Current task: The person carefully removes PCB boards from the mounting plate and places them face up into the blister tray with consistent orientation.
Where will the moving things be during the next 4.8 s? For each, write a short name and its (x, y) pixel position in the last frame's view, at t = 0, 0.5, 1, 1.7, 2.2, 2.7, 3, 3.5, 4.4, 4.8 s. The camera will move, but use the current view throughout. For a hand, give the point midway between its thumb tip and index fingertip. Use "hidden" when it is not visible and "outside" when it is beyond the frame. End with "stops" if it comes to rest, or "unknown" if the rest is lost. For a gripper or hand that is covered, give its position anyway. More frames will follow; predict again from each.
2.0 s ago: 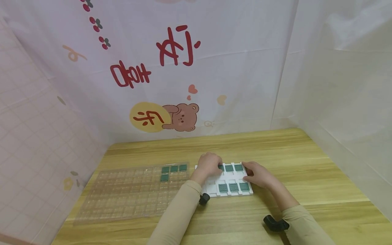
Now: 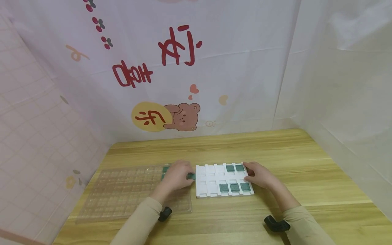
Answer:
small green PCB board: (191, 176) (179, 175) (174, 174) stops
left hand: (193, 180) (181, 179) (176, 176) (174, 178) (176, 177) (176, 177) (175, 178) (177, 175) (195, 171) (209, 173)

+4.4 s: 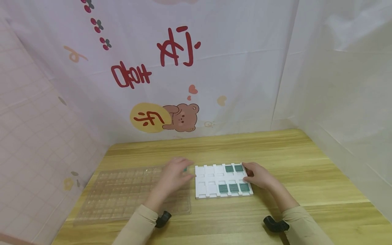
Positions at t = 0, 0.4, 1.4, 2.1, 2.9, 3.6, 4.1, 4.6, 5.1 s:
small green PCB board: (223, 189) (223, 189) (223, 189) (223, 189) (223, 189) (225, 187) (224, 186) (224, 186) (220, 180)
left hand: (195, 171) (209, 172) (228, 186) (225, 191) (224, 191) (223, 191) (224, 190) (224, 190) (222, 182)

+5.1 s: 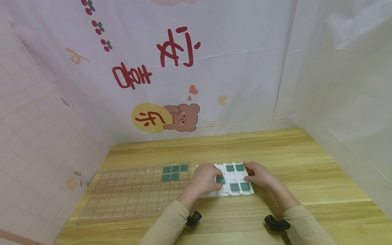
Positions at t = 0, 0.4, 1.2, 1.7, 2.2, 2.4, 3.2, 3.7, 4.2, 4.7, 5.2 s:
small green PCB board: (220, 180) (213, 174) (187, 171) (184, 171) (184, 172) (184, 173) (184, 175) stops
left hand: (222, 182) (215, 177) (189, 175) (186, 174) (185, 176) (185, 177) (186, 177) (186, 177) (186, 171) (191, 166) (205, 162)

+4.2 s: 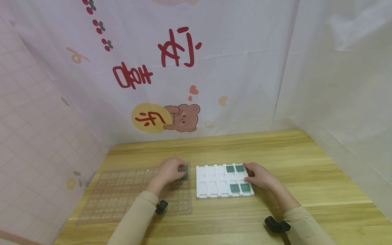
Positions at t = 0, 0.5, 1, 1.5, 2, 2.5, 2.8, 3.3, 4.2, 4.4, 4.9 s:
left hand: (186, 172) (191, 166) (205, 163) (224, 166) (235, 168) (236, 166) (235, 167) (234, 170) stops

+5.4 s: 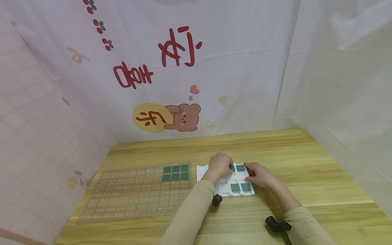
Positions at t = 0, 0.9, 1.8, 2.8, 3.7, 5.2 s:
small green PCB board: (232, 168) (231, 166) (223, 167) (194, 175) (167, 181) (166, 186)
left hand: (233, 170) (233, 167) (225, 168) (196, 177) (169, 183) (166, 188)

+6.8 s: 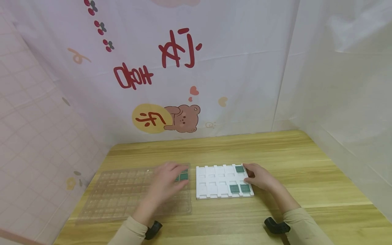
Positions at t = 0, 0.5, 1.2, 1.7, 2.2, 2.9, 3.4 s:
left hand: (189, 176) (207, 177) (228, 180) (235, 186) (238, 188) (236, 191) (234, 192)

